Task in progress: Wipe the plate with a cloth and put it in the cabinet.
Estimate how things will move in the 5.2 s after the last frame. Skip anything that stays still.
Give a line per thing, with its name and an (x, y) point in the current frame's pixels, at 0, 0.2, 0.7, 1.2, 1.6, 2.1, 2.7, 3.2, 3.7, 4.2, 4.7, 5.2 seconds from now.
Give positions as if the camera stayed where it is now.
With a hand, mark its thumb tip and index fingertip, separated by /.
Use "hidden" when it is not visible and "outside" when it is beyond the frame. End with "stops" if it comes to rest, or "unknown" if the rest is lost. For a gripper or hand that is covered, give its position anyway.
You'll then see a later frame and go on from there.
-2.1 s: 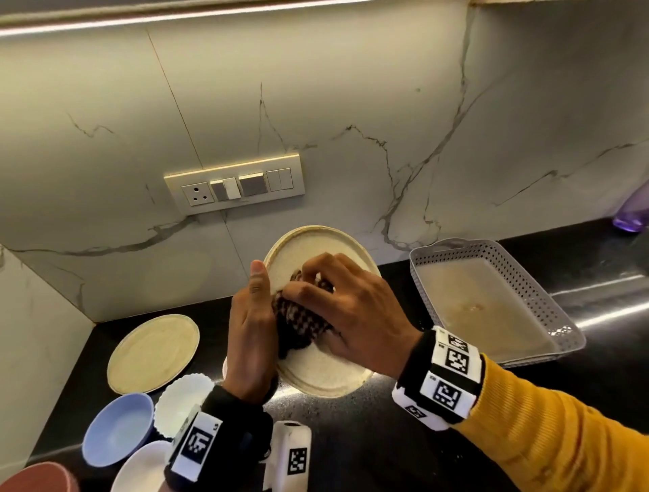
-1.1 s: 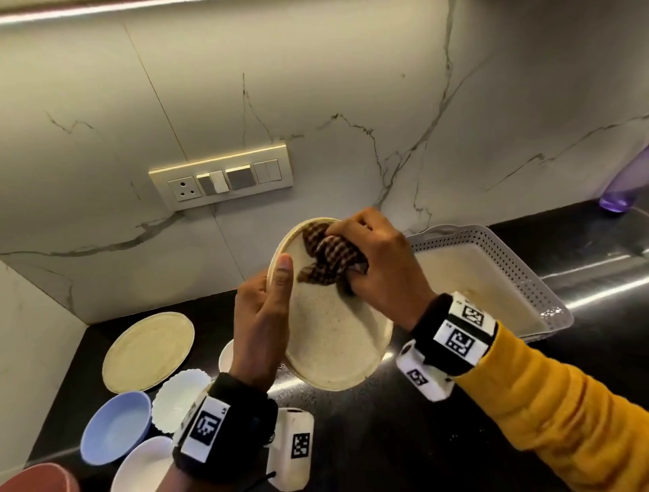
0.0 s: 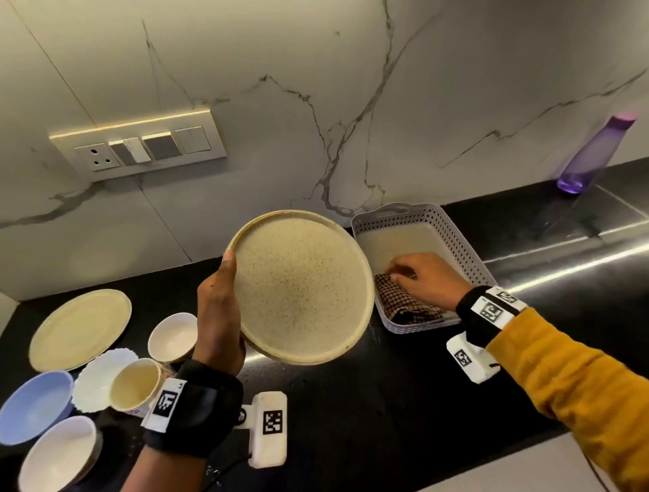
cream speckled plate: (300, 287) (294, 257) (196, 92) hidden hidden outside outside outside outside outside outside hidden
left hand: (226, 251)/(260, 253) (194, 233)/(239, 228) (5, 111)/(96, 154) outside outside outside outside outside outside outside outside (294, 325)/(304, 323)
right hand: (392, 275)/(384, 268) (374, 220)/(362, 203) (333, 81)/(326, 28) unknown

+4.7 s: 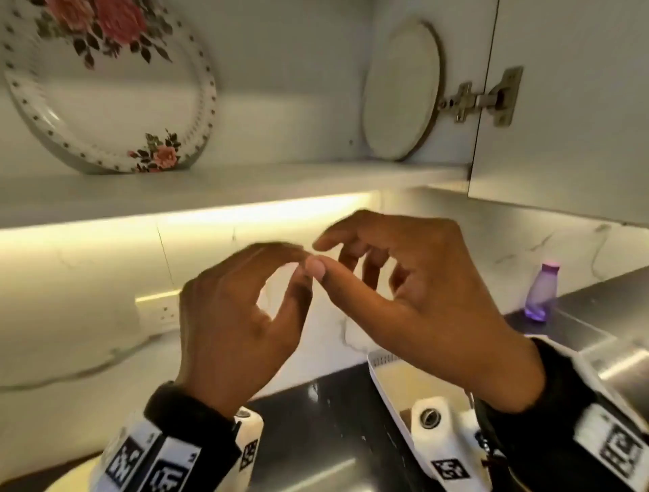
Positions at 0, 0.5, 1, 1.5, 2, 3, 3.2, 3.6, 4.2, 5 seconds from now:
beige speckled plate: (66, 479) (66, 479) (66, 479) (66, 479) (66, 479) (66, 479) (66, 479) (66, 479) (20, 474) outside
brown checkered cloth: (437, 443) (437, 443) (437, 443) (438, 425) (374, 441) outside outside outside outside (257, 435)
left hand: (311, 266)/(310, 253) (358, 478)/(367, 475) (359, 482)/(365, 478) outside/(332, 491) (347, 469)/(332, 420) outside outside outside outside (173, 450)/(197, 475)
right hand: (308, 251)/(309, 242) (423, 424)/(420, 421) (421, 427)/(404, 412) (445, 416)/(441, 401) (373, 413)/(369, 399) outside outside outside outside (263, 443)/(253, 408)

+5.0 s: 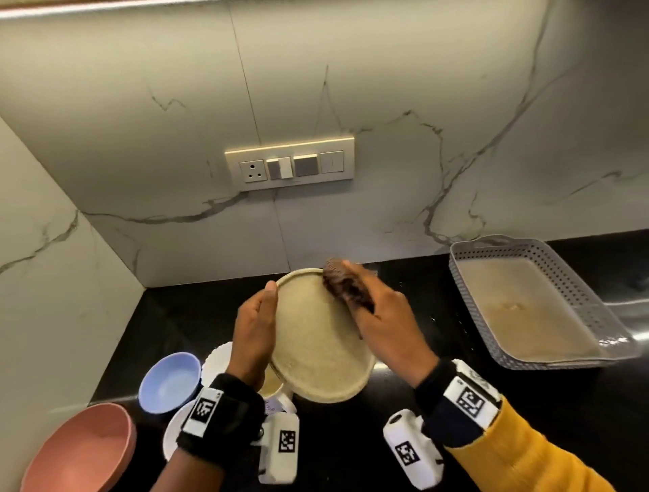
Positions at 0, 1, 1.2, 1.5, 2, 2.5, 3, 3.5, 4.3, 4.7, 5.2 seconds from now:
beige speckled plate: (320, 335) (336, 324) (315, 293) (318, 308) (334, 325) (333, 308) (339, 284) (314, 262) (322, 277) (345, 299) (333, 292)
brown checkered cloth: (347, 285) (325, 281) (311, 313) (356, 292) (319, 263) (379, 267) (377, 252) (384, 252) (384, 255) (345, 266) (372, 264)
left hand: (270, 282)/(290, 306) (282, 256)/(307, 278) (251, 250)/(275, 276) (261, 259)/(267, 298) (284, 253)/(311, 281) (278, 265)/(300, 279) (309, 273)/(300, 263) (250, 244)/(262, 251) (262, 262)/(280, 257) (321, 272)/(322, 276) (295, 268)/(295, 259)
right hand: (351, 294)/(343, 262) (341, 318)/(305, 284) (339, 351)/(292, 333) (376, 323)/(348, 292) (306, 310)/(298, 262) (360, 254)/(366, 229) (358, 261)/(365, 227) (365, 249)/(373, 218) (363, 264)/(372, 227) (337, 282)/(333, 243) (356, 273)/(359, 239)

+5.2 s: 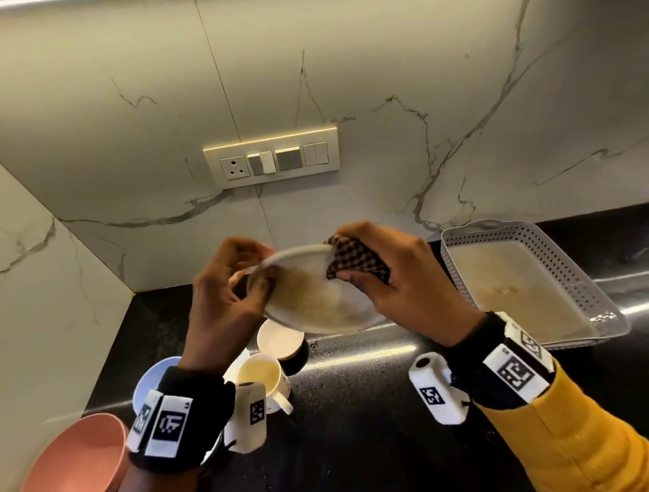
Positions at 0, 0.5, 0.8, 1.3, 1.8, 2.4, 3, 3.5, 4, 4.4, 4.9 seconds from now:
beige speckled plate: (319, 289) (313, 269) (336, 290) (310, 250) (282, 279) (283, 270) (288, 273) (313, 297) (300, 275) (303, 275) (312, 283)
brown checkered cloth: (356, 260) (376, 252) (349, 262) (380, 250) (302, 305) (330, 274) (335, 251) (317, 237) (364, 257) (345, 248) (335, 260)
left hand: (278, 268)/(276, 259) (253, 251)/(263, 260) (301, 270)/(311, 270) (242, 256)/(241, 252) (220, 254)/(274, 261) (211, 251)/(221, 244) (204, 255)/(225, 237) (246, 259)/(246, 238) (229, 263)/(233, 237) (261, 244)/(260, 253) (292, 267)/(294, 270)
right hand: (340, 270)/(342, 235) (355, 253)/(361, 220) (337, 274)/(332, 236) (362, 246)/(370, 216) (321, 334)/(294, 297) (331, 294)/(324, 240) (335, 267)/(331, 215) (315, 248)/(314, 190) (344, 254)/(350, 222) (327, 263)/(330, 216) (338, 274)/(320, 230)

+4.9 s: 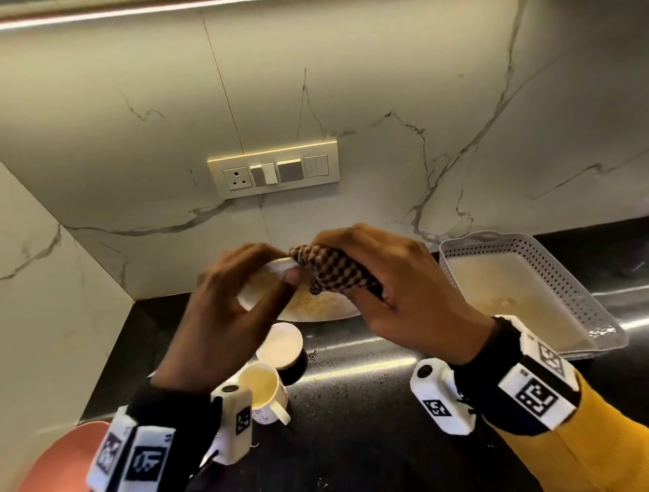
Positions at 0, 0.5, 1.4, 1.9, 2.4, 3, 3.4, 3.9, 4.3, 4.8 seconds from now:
beige speckled plate: (309, 290) (301, 269) (320, 314) (311, 302) (329, 312) (395, 330) (399, 314) (418, 305) (418, 298) (428, 186)
brown checkered cloth: (333, 268) hidden (300, 301) (302, 328) (397, 333) (496, 311) (574, 314) (515, 287) (558, 316) (558, 316)
left hand: (290, 274)/(292, 277) (229, 257)/(244, 252) (243, 278)/(294, 276) (256, 286)/(285, 266) (291, 306)/(280, 295) (332, 297)/(364, 289) (367, 290)/(380, 293) (376, 288)/(395, 281) (371, 283)/(390, 273) (340, 212)/(358, 210)
right hand: (335, 282)/(318, 239) (350, 263)/(356, 223) (324, 315)/(293, 277) (319, 355)/(292, 314) (379, 366)/(361, 319) (431, 332)/(417, 288) (466, 333)/(453, 308) (487, 302)/(483, 288) (478, 290)/(470, 282) (546, 169)/(543, 132)

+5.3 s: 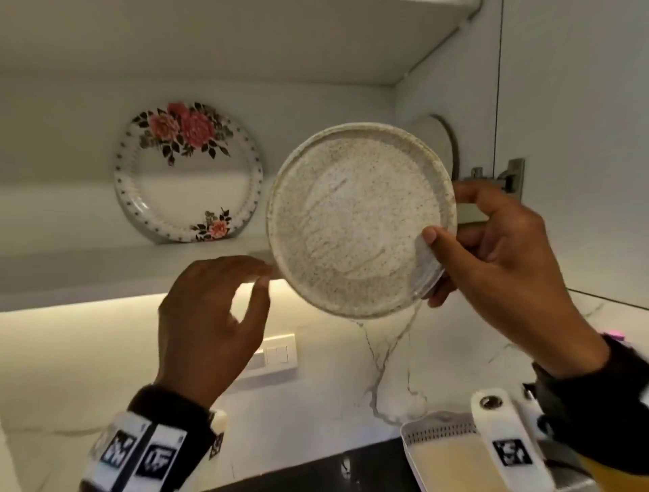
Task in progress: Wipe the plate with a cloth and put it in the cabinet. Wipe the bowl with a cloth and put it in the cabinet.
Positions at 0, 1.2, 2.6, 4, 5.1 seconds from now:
beige speckled plate: (361, 220) (415, 173) (411, 177) hidden hidden
left hand: (260, 283)/(268, 272) (301, 259)/(290, 246) (300, 257)/(288, 243) outside outside
right hand: (430, 235)/(433, 206) (437, 150)/(437, 127) (385, 171)/(393, 139) outside outside/(383, 491)

